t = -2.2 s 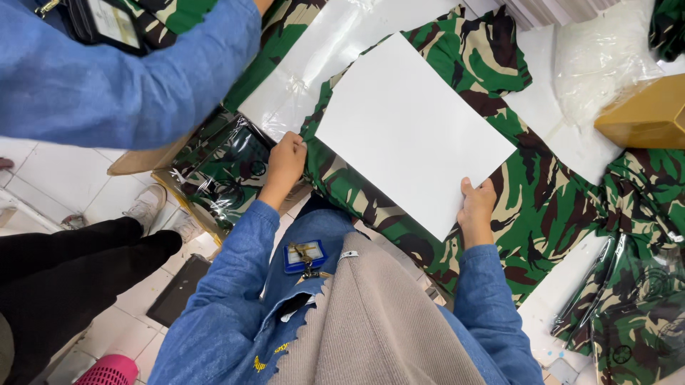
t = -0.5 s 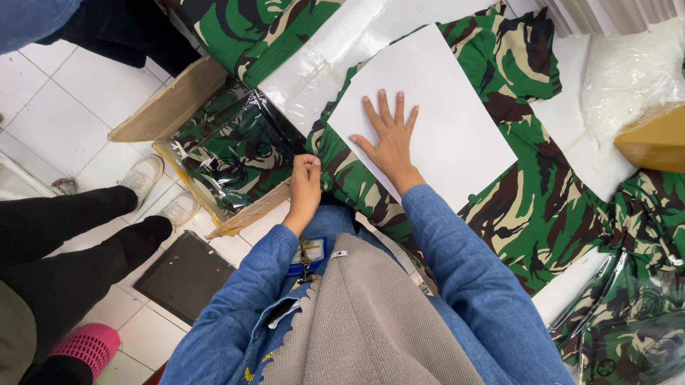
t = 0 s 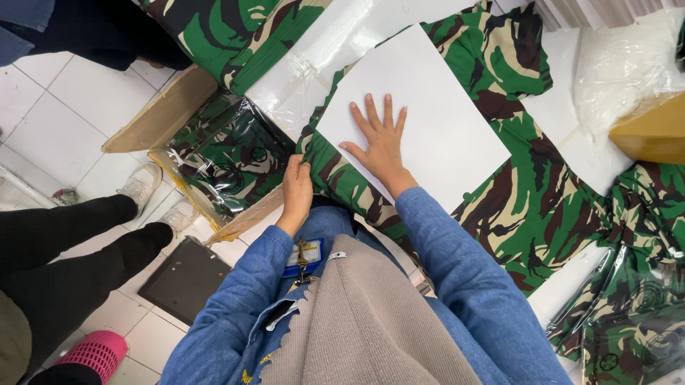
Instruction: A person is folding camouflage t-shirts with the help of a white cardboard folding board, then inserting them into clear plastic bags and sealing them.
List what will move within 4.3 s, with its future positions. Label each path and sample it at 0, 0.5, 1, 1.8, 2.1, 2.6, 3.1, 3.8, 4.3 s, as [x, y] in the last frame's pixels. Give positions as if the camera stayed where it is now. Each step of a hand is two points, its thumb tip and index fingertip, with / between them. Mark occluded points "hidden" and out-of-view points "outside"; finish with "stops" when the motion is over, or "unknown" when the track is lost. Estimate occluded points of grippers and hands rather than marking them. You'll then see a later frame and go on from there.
white cardboard folding board: [415, 123] [413, 120] [421, 123] [433, 131] [432, 129] [432, 123] [431, 97] [412, 98] [380, 93]
camouflage t-shirt: [487, 198] [486, 196] [491, 199] [484, 207] [461, 211] [475, 196] [479, 185] [480, 167] [474, 172]
left hand: [304, 162]/[311, 164] [319, 162]/[317, 170] [348, 141]/[378, 128] [393, 130]/[383, 122] [390, 121]/[380, 118] [392, 119]/[381, 113] [399, 135]/[399, 96] [396, 147]/[435, 94] [413, 49]/[426, 42]
right hand: [338, 144]/[351, 105] [338, 142]/[350, 107] [356, 194]/[356, 161] [442, 233]/[455, 207] [503, 292]/[508, 286] [545, 276]/[561, 280] [450, 113]/[465, 112] [499, 119]/[503, 120] [388, 138]/[414, 124]

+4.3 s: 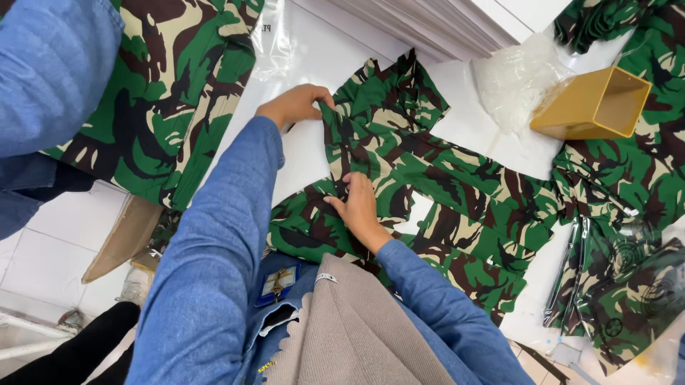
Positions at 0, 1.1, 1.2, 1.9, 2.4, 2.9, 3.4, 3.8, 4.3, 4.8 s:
white cardboard folding board: [305, 166] [296, 153] [297, 151] [283, 167] [293, 153] [292, 151] [291, 148] [289, 151] [294, 146] [294, 157]
camouflage t-shirt: [412, 209] [417, 202] [416, 200] [399, 200] [396, 198] [386, 207] [386, 208] [387, 210] [399, 202] [426, 198]
small white silica gel packet: hidden hidden hidden hidden [392, 170] [354, 173] [320, 175] [321, 174] [321, 177] hidden
left hand: [322, 118]/[332, 109] [317, 171]/[311, 163] [326, 175]/[312, 161] [313, 183]/[302, 173] [316, 177]/[301, 166] [312, 177]/[301, 164] [313, 177]/[301, 164] [312, 176]/[299, 163] [313, 174]/[298, 158] [391, 193]/[394, 175]
right hand: [327, 202]/[345, 183] [326, 190]/[317, 183] [325, 199]/[315, 191] [575, 98]/[580, 101] [401, 159]/[397, 157] [337, 172]/[341, 174] [315, 169]/[319, 168] [313, 165]/[319, 162] [319, 165]/[320, 169] [489, 217]/[488, 203]

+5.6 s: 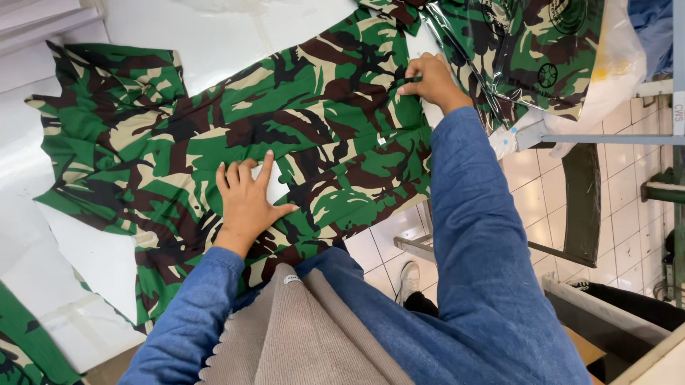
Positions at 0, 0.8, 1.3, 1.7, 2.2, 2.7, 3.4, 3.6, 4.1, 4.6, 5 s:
white cardboard folding board: [96, 257] [96, 257] [93, 254] [42, 136] [198, 114] [186, 110] [177, 115] [172, 123] [174, 122] [167, 121] [167, 125]
camouflage t-shirt: [268, 155] [194, 222] [186, 217] [197, 196] [247, 196] [241, 190] [247, 193] [249, 192] stops
small clear plastic clip: hidden hidden hidden hidden hidden hidden hidden hidden outside [263, 80] [254, 85]
left hand: [293, 207]/[270, 152] [255, 223]/[236, 196] [166, 273]/[169, 261] [106, 246]/[108, 229] [163, 159]/[146, 153] [160, 166]/[144, 159] [270, 120]/[250, 87] [270, 118]/[244, 94] [260, 106]/[252, 102] [253, 97]/[253, 90] [253, 97]/[254, 92]
right hand: [399, 90]/[408, 80] [211, 157]/[213, 134] [158, 171]/[148, 146] [212, 129]/[210, 117] [281, 120]/[292, 107] [271, 101]/[283, 101] [271, 99]/[285, 100] [314, 32]/[310, 23] outside [270, 75]/[264, 73] [255, 81]/[253, 81]

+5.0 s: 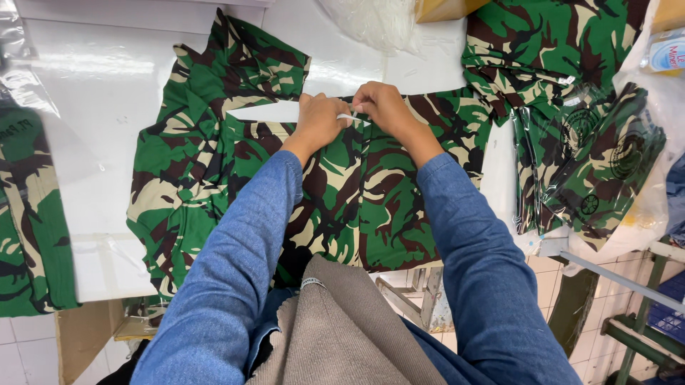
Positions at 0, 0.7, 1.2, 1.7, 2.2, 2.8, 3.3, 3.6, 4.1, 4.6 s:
white cardboard folding board: [268, 112] [271, 115] [291, 117] [293, 115] [292, 113] [326, 115] [326, 117] [309, 113] [306, 108] [333, 78]
camouflage t-shirt: [308, 195] [314, 194] [296, 205] [292, 207] [294, 199] [287, 201] [283, 204] [281, 201] [300, 190] [381, 171]
small clear plastic clip: [354, 109] [345, 119] [354, 130] [354, 130] [354, 130] hidden hidden hidden hidden hidden
small clear plastic clip: hidden hidden hidden hidden [425, 49] [243, 99] [245, 111] [233, 112] hidden hidden
left hand: [349, 119]/[350, 115] [343, 124]/[345, 117] [242, 129]/[231, 133] [237, 121]/[227, 117] [238, 122]/[240, 119] [241, 117]/[239, 109] [238, 117]/[236, 112] [234, 117]/[233, 111] [246, 153]/[226, 130] [199, 159]/[196, 140]
right hand: [356, 106]/[355, 106] [348, 118]/[351, 120] [270, 189]/[260, 178] [365, 83]/[364, 59] [425, 47]/[430, 43] [248, 101]/[234, 91] [242, 100]/[237, 99] [235, 105]/[242, 108] [348, 177]/[371, 163] [417, 140]/[423, 142]

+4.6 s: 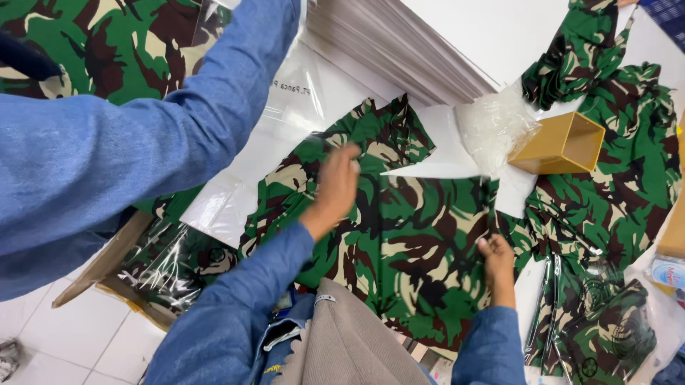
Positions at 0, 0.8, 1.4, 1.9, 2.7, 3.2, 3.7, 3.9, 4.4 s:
white cardboard folding board: [433, 169] [437, 178] [370, 274] [350, 262] [353, 214] [345, 183] [352, 164] [352, 138] [359, 154]
camouflage t-shirt: [437, 251] [443, 262] [433, 287] [411, 275] [427, 235] [401, 236] [394, 221] [353, 222] [350, 235]
clear plastic bag with printed logo: [284, 96] [269, 114] [336, 169] [326, 161] [325, 142] [315, 150] [325, 138] [345, 125] [362, 160]
left hand: [355, 168]/[357, 156] [305, 151]/[305, 133] [343, 214]/[347, 190] [340, 208]/[347, 194] [323, 219]/[320, 196] [346, 245]/[312, 213] [334, 215]/[317, 213] [303, 159]/[297, 174] [303, 190]/[302, 182]
right hand: [477, 240]/[482, 243] [489, 236]/[493, 227] [442, 236]/[434, 231] [405, 216]/[401, 211] [384, 270]/[367, 239] [375, 207]/[371, 189] [405, 147]/[413, 144] [408, 162]/[405, 166] [408, 211]/[405, 211]

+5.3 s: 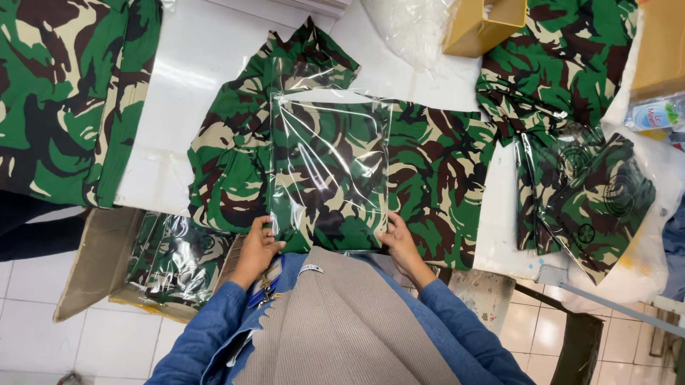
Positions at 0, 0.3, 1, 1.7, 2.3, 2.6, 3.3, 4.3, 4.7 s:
camouflage t-shirt: [326, 176] [333, 151] [330, 120] [332, 131] [331, 139] [325, 136] [328, 124] [93, 328] [147, 250]
clear plastic bag with printed logo: [326, 160] [333, 151] [330, 120] [332, 131] [331, 139] [325, 136] [328, 124] [93, 328] [147, 250]
thin adhesive backing strip: hidden hidden hidden [288, 206] [436, 185] hidden hidden [346, 148] [387, 247]
left hand: [283, 242]/[272, 221] [280, 204]/[277, 203] [283, 202]/[281, 202] [293, 201]/[288, 196] [264, 193]/[264, 185] [263, 190]/[257, 190] [306, 174]/[301, 151] [98, 328]/[101, 317] [238, 218]/[237, 217]
right hand: [381, 231]/[388, 213] [381, 211]/[381, 215] [329, 200]/[326, 194] [284, 218]/[293, 213] [381, 222]/[387, 195] [354, 224]/[352, 209] [315, 199]/[312, 175] [373, 195]/[384, 168] [409, 263]/[404, 273]

